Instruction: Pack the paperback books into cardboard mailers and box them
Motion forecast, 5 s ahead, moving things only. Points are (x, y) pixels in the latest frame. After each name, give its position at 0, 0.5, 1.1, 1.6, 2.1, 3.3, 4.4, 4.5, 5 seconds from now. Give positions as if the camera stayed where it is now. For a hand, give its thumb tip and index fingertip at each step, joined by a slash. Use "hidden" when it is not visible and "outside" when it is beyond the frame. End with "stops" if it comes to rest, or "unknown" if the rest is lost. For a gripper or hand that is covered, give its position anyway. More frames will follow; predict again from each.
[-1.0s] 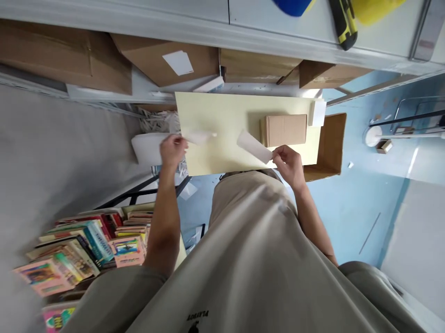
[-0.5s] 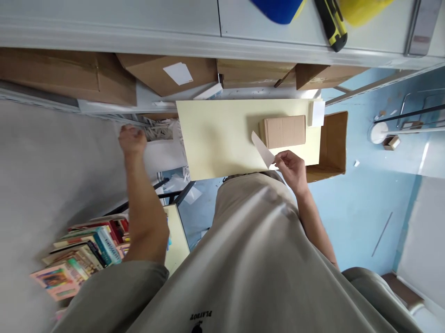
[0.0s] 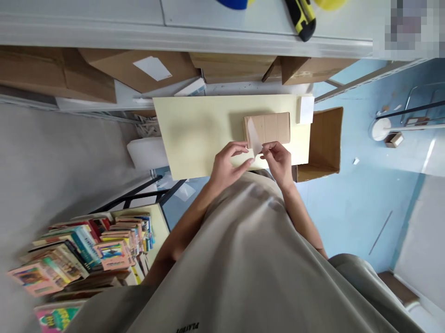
white shipping label: (254, 137) (287, 121) (280, 131) (277, 138) (264, 154) (264, 130) stops
left hand: (252, 157)/(247, 153) (285, 139)/(277, 141) (277, 133)/(264, 139) (268, 141)/(258, 146) (256, 147)/(248, 151) (251, 129)/(251, 132) (252, 128)/(251, 132) (254, 127)/(252, 132) (256, 127)/(253, 132)
right hand: (263, 146)/(263, 151) (292, 135)/(282, 137) (295, 128)/(291, 134) (291, 134)/(288, 141) (282, 161)/(281, 165) (278, 128)/(277, 131) (277, 132)/(273, 122) (275, 130)/(273, 120) (276, 140)/(270, 134)

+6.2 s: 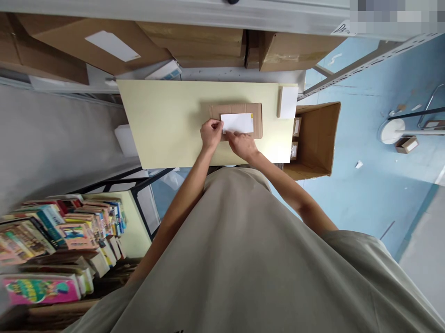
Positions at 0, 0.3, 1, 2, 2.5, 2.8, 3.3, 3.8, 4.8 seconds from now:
white shipping label: (237, 123) (235, 122) (237, 120) (236, 122) (234, 122) (235, 122) (236, 122) (253, 155) (325, 164)
small brown cardboard mailer: (236, 121) (236, 121) (236, 120) (236, 121) (233, 120) (234, 120) (235, 121) (252, 156) (318, 166)
left hand: (221, 122)/(222, 125) (221, 122)/(222, 124) (219, 123)/(221, 124) (212, 118)/(216, 128) (213, 118)/(214, 128) unknown
right hand: (231, 139)/(226, 132) (235, 130)/(232, 119) (230, 132)/(225, 118) (235, 150)/(222, 135) (257, 145)/(250, 124) (252, 140)/(247, 119) (261, 135)/(261, 126) (270, 162)/(275, 153) (332, 178)/(322, 178)

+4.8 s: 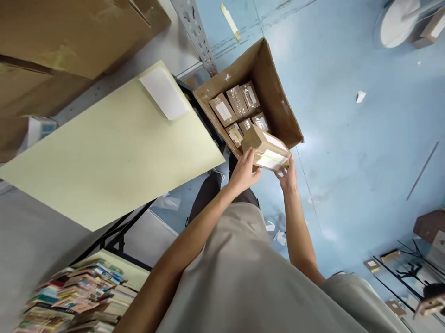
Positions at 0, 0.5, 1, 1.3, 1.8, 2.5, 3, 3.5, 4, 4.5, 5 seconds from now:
small brown cardboard mailer: (266, 149) (246, 126) (230, 127) (226, 130) hidden hidden hidden hidden hidden hidden hidden
small pink paperback book: (34, 330) (34, 330) (34, 330) (34, 330) (34, 330) (34, 330) (34, 330) (42, 322) outside outside outside
left hand: (258, 168)/(256, 148) (244, 137)/(242, 117) (216, 123)/(216, 112) (206, 154)/(208, 147) (118, 212)/(131, 203) (75, 326)/(85, 307) outside outside/(51, 331) outside outside outside
right hand: (293, 155)/(285, 156) (265, 138)/(255, 139) (236, 117)/(231, 124) (237, 126)/(235, 133) (154, 140)/(163, 141) (38, 329)/(50, 313) outside unknown

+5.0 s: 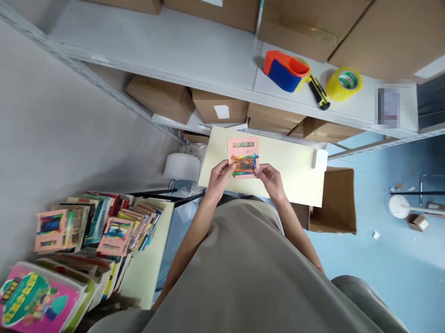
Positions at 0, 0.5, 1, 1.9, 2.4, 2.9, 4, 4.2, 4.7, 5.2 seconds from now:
small pink paperback book: (243, 157) (259, 157) (263, 165) (264, 162) (263, 158) (267, 161) (264, 167) (262, 167) (258, 166) (254, 170)
left hand: (237, 163)/(235, 166) (261, 165)/(257, 166) (251, 171)/(250, 171) (257, 165)/(257, 169) (268, 172)/(264, 169) (261, 169)/(257, 167) (254, 169)/(251, 169) (252, 168)/(249, 169) (249, 169)/(246, 164) (245, 166)/(246, 166)
right hand: (254, 169)/(255, 171) (261, 169)/(261, 162) (267, 163)/(262, 164) (275, 161)/(265, 159) (266, 167)/(261, 160) (274, 160)/(265, 157) (272, 168)/(266, 166) (270, 167)/(265, 167) (273, 163)/(264, 164) (269, 163)/(260, 166)

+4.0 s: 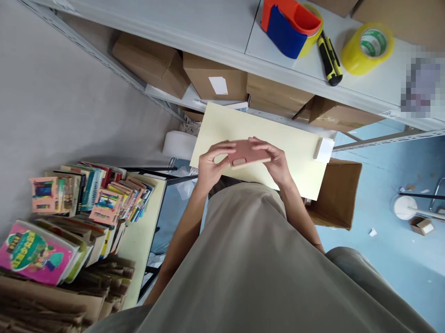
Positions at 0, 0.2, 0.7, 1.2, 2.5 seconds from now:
small pink paperback book: (248, 153) (245, 153) (243, 151) (239, 155) hidden
left hand: (236, 155)/(235, 154) (232, 153)/(232, 154) (230, 154)/(231, 148) (226, 149)/(230, 151) (194, 147)/(195, 143)

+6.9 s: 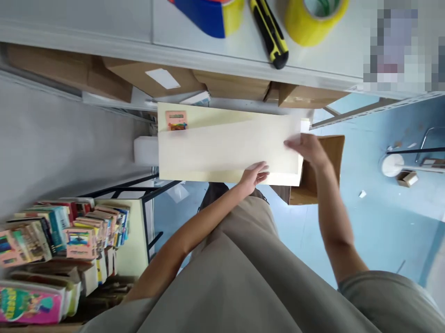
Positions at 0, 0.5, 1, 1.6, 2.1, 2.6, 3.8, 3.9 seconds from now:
small pink paperback book: (177, 121) (177, 121) (177, 121) (202, 130) (229, 139) (261, 154) (255, 149) (255, 149)
white foam wrapping sheet: (233, 148) (235, 155) (222, 155) (204, 153) (213, 155) (232, 154) (220, 155) (219, 155)
left hand: (267, 162)/(266, 163) (229, 164)/(220, 150) (219, 165)/(215, 152) unknown
right hand: (283, 136)/(288, 134) (277, 157)/(279, 160) (243, 164)/(244, 153) (236, 163)/(238, 160) (247, 158)/(246, 157) (281, 163)/(280, 162) (251, 163)/(251, 164) (248, 162)/(247, 163)

